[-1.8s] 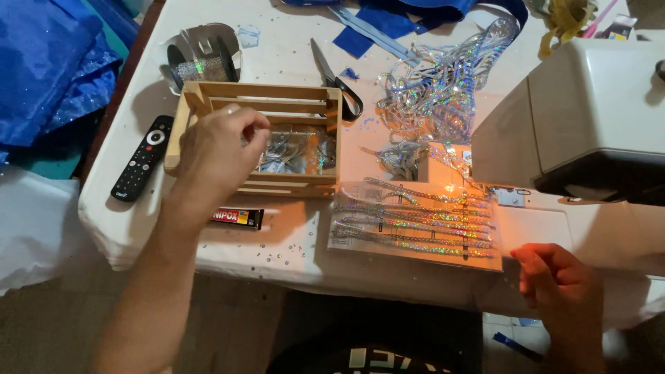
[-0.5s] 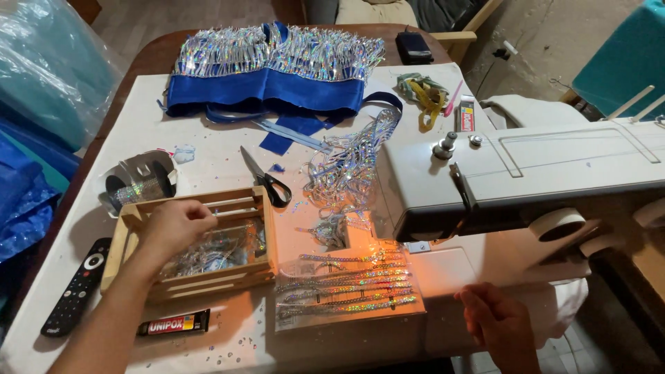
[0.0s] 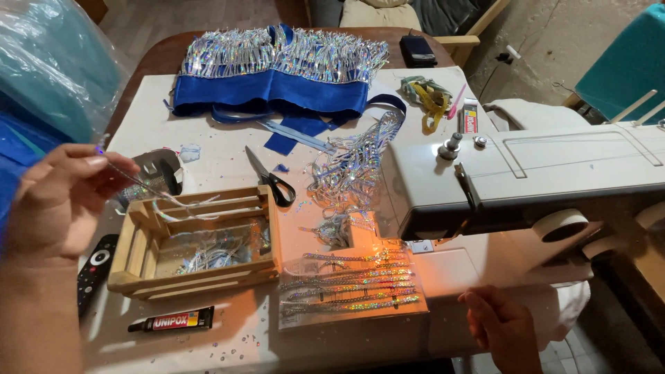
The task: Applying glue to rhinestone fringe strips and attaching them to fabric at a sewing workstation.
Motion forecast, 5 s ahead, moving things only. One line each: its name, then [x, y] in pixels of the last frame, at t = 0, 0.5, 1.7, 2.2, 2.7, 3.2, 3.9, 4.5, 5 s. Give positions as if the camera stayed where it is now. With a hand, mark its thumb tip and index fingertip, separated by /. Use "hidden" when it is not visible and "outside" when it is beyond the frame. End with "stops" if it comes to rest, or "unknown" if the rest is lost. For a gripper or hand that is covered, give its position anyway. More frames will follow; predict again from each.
silver holographic sequin fringe strip: [154, 191] [224, 360] hidden [387, 338] [388, 328] [395, 328] [415, 302] [409, 299] [409, 297]
left hand: [103, 166]/[105, 160] [203, 338]/[209, 327] [389, 368]/[386, 370] [378, 342]/[378, 343] [377, 339]/[376, 341] [381, 341]/[382, 346] [394, 318]/[406, 313] [389, 312]/[402, 317] [389, 312]/[396, 321]
right hand: [471, 295]/[462, 302] [455, 316]/[449, 325] [388, 360]/[389, 332] [405, 349]/[409, 319] [406, 344]/[400, 338] [403, 341]/[406, 345] [423, 316]/[426, 315] [420, 317]/[423, 314] [427, 321]/[425, 309]

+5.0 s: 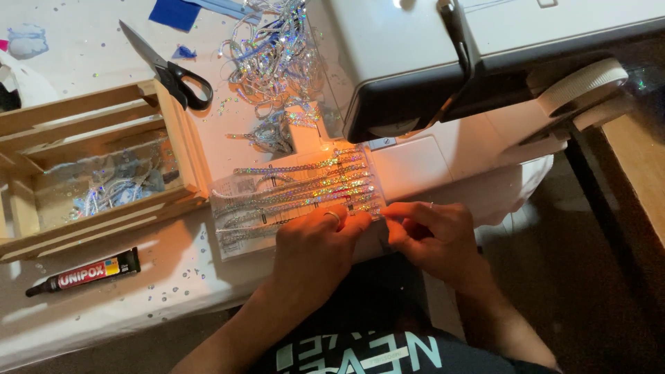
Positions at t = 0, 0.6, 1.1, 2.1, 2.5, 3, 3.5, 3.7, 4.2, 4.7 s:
silver holographic sequin fringe strip: [366, 214] [366, 214] [314, 230] [320, 229] [334, 227] stops
left hand: [344, 225]/[353, 235] [346, 223]/[359, 221] [277, 223]/[276, 210] [242, 229]/[239, 224] [324, 242]/[316, 239] [390, 227]/[391, 224] [395, 224]/[393, 229] [392, 225]/[392, 228] [396, 224]/[395, 227] [397, 231]/[388, 236]
right hand: [390, 226]/[387, 213] [391, 224]/[381, 214] [391, 224]/[381, 215] [401, 222]/[390, 214] [413, 216]/[412, 212] [399, 230]/[401, 217] [403, 239]/[408, 234] [403, 240]/[407, 237] [400, 244]/[406, 241] [395, 221]/[393, 226]

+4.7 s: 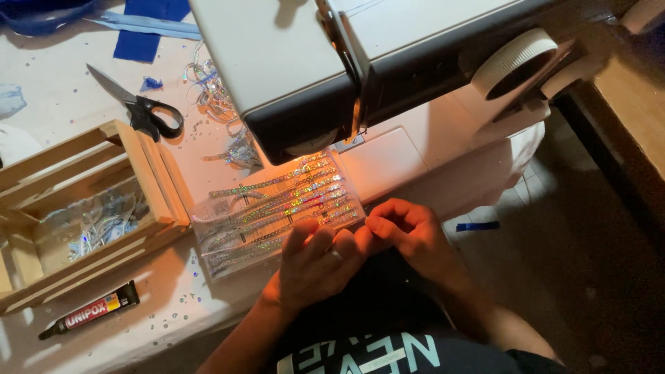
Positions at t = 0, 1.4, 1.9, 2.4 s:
left hand: [366, 234]/[359, 241] [337, 225]/[343, 225] [347, 242]/[349, 178] [337, 242]/[344, 177]
right hand: [373, 220]/[372, 225] [368, 237]/[361, 228] stops

